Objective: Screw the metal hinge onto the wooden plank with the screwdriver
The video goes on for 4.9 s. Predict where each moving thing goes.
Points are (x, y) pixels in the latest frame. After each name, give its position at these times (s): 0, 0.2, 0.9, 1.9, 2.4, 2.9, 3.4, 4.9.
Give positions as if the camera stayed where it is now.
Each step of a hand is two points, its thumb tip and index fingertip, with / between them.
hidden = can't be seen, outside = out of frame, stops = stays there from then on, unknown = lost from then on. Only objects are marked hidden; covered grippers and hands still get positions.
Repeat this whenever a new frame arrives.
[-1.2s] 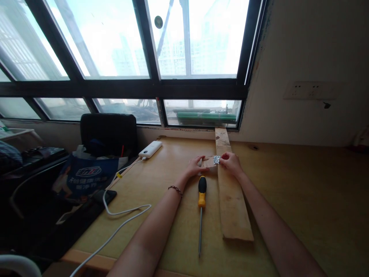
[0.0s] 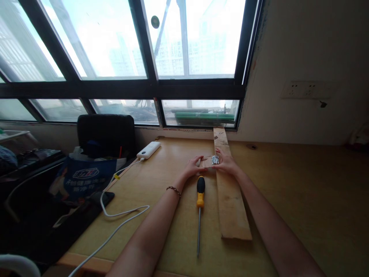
yellow and black screwdriver: (200, 202) (200, 202) (200, 202) (187, 133) (197, 140) (199, 140) stops
left hand: (206, 170)/(204, 157) (206, 170)/(204, 157) (205, 167)/(202, 151) (188, 119)/(186, 125) (203, 128)/(197, 134) (207, 129)/(200, 134) stops

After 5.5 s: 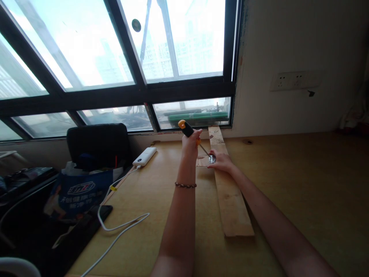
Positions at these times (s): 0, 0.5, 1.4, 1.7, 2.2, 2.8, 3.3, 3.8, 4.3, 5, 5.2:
left hand: (202, 130)/(196, 134) (202, 130)/(196, 134) (200, 132)/(195, 136) (201, 132)/(195, 136) (207, 136)/(202, 138) (206, 137)/(202, 139) (206, 137)/(202, 139) (206, 136)/(202, 138) (206, 137)/(202, 139) (203, 136)/(198, 139) (201, 134)/(196, 138)
right hand: (208, 167)/(209, 153) (208, 167)/(209, 152) (208, 167)/(209, 153) (208, 167)/(209, 153) (208, 167)/(209, 153) (208, 167)/(209, 153) (209, 167)/(208, 155) (209, 168)/(207, 158) (208, 163)/(208, 159) (211, 162)/(208, 161) (211, 163)/(208, 162)

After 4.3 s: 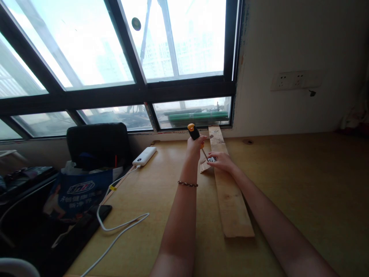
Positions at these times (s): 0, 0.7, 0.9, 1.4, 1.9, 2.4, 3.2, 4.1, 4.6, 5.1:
left hand: (206, 137)/(202, 139) (204, 136)/(199, 138) (201, 134)/(196, 137) (204, 135)/(199, 137) (204, 135)/(199, 138) (206, 134)/(201, 136) (210, 131)/(205, 135) (213, 134)/(208, 137) (211, 131)/(204, 136) (212, 134)/(202, 136)

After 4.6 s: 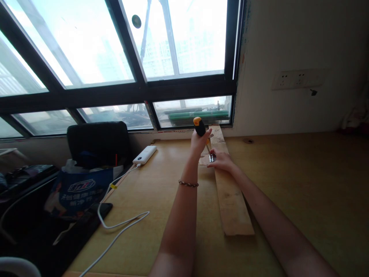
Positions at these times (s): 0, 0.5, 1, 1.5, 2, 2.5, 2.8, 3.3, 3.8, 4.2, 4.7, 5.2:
left hand: (212, 129)/(205, 135) (213, 133)/(203, 135) (216, 136)/(206, 130) (208, 131)/(197, 126) (210, 133)/(199, 128) (208, 132)/(198, 127) (207, 131)/(198, 126) (207, 132)/(198, 127) (211, 134)/(200, 127) (211, 136)/(203, 130) (209, 135)/(202, 127) (208, 135)/(203, 125)

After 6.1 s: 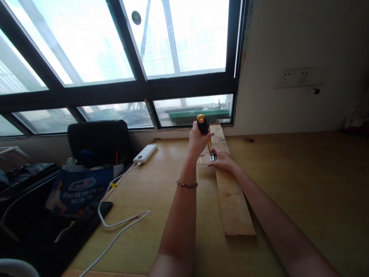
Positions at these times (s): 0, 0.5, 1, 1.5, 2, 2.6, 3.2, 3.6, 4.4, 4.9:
left hand: (210, 135)/(204, 125) (214, 131)/(203, 132) (212, 134)/(205, 130) (215, 134)/(206, 130) (217, 136)/(210, 132) (224, 134)/(209, 128) (210, 133)/(200, 129) (211, 135)/(206, 130) (219, 132)/(212, 133) (215, 132)/(210, 138)

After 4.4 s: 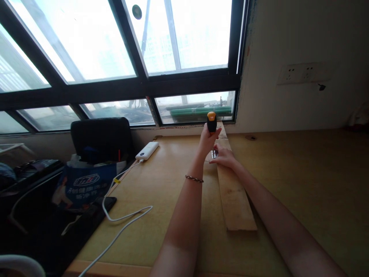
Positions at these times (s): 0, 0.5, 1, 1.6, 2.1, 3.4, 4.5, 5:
left hand: (221, 129)/(214, 130) (217, 129)/(212, 135) (225, 136)/(217, 132) (211, 133)/(209, 133) (224, 135)/(217, 134) (221, 134)/(213, 139) (216, 144)/(220, 141) (219, 134)/(216, 131)

